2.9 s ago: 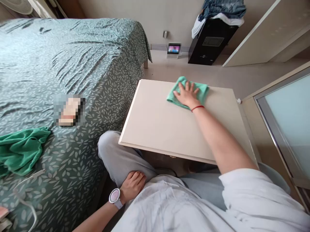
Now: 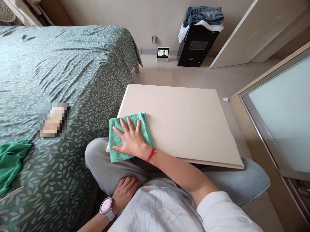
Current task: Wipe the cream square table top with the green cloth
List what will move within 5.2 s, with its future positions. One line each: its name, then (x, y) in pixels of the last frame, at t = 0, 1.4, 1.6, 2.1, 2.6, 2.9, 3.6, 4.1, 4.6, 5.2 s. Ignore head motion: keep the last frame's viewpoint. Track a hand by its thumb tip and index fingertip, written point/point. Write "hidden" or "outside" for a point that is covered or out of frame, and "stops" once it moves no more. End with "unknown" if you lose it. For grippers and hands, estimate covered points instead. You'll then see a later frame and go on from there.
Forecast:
folded mint green cloth: (130, 137) (166, 142) (219, 144) (147, 122) (189, 121) (213, 124) (146, 112) (212, 111) (137, 103) (197, 96)
right hand: (111, 147)/(114, 127) (147, 149)/(147, 130) (197, 137)/(202, 124) (131, 128)/(135, 112) (173, 120)/(175, 108) (197, 116)/(203, 107) (131, 116)/(133, 103) (199, 104)/(207, 97) (122, 106)/(126, 94) (183, 91)/(190, 84)

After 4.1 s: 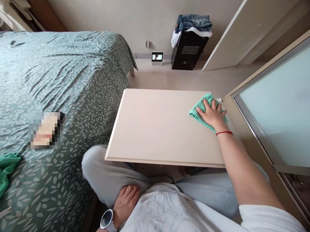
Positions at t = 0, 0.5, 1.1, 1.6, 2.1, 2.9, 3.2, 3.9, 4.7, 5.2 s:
folded mint green cloth: (209, 113) (135, 108) (194, 99) (156, 99) (165, 102) (154, 110) (130, 117) (204, 115) (162, 118) (183, 119)
right hand: (196, 106)/(203, 100) (120, 112)/(123, 99) (180, 95)/(186, 88) (142, 100)/(149, 90) (152, 103)/(155, 93) (141, 106)/(146, 96) (117, 116)/(121, 103) (190, 107)/(195, 100) (150, 120)/(150, 108) (169, 117)/(174, 106)

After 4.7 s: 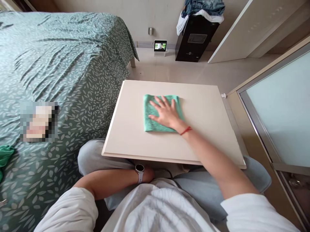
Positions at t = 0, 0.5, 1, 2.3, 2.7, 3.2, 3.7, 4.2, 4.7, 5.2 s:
folded mint green cloth: (162, 113) (185, 115) (127, 122) (128, 121) (214, 123) (138, 132) (164, 132) (209, 131) (128, 121) (200, 121)
right hand: (149, 115)/(150, 102) (170, 112)/(176, 101) (111, 127)/(114, 110) (113, 124)/(117, 108) (200, 114)/(205, 105) (120, 134)/(126, 116) (148, 131)/(151, 115) (194, 122)/(201, 113) (111, 123)/(116, 106) (184, 116)/(188, 105)

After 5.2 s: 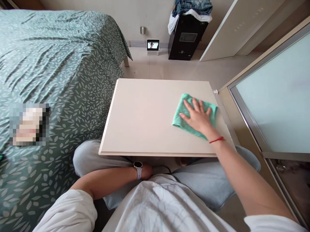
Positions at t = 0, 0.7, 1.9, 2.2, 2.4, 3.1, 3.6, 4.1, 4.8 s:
folded mint green cloth: (195, 116) (137, 112) (125, 115) (170, 109) (208, 112) (128, 107) (200, 104) (138, 102) (185, 91)
right hand: (179, 112)/(183, 101) (121, 117)/(123, 101) (109, 121)/(108, 105) (155, 110)/(156, 97) (190, 106)/(195, 96) (112, 111)/(113, 97) (184, 99)/(188, 90) (123, 105)/(125, 91) (173, 88)/(177, 79)

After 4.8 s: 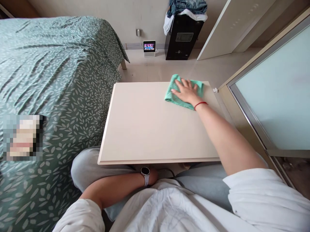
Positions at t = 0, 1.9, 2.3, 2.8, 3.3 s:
folded mint green cloth: (184, 92) (121, 121) (194, 111) (154, 116) (150, 121)
right hand: (171, 90)/(175, 80) (104, 126)/(108, 108) (178, 106)/(183, 95) (140, 115)/(146, 101) (134, 123)/(136, 107)

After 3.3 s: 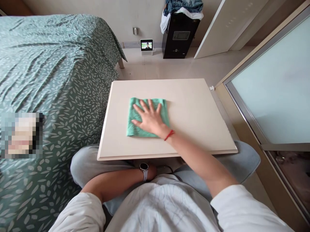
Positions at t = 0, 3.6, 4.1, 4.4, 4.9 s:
folded mint green cloth: (148, 118) (163, 127) (185, 123) (128, 126) (195, 116)
right hand: (132, 120)/(134, 105) (146, 130)/(146, 114) (168, 120)/(172, 107) (111, 132)/(112, 114) (180, 112)/(182, 100)

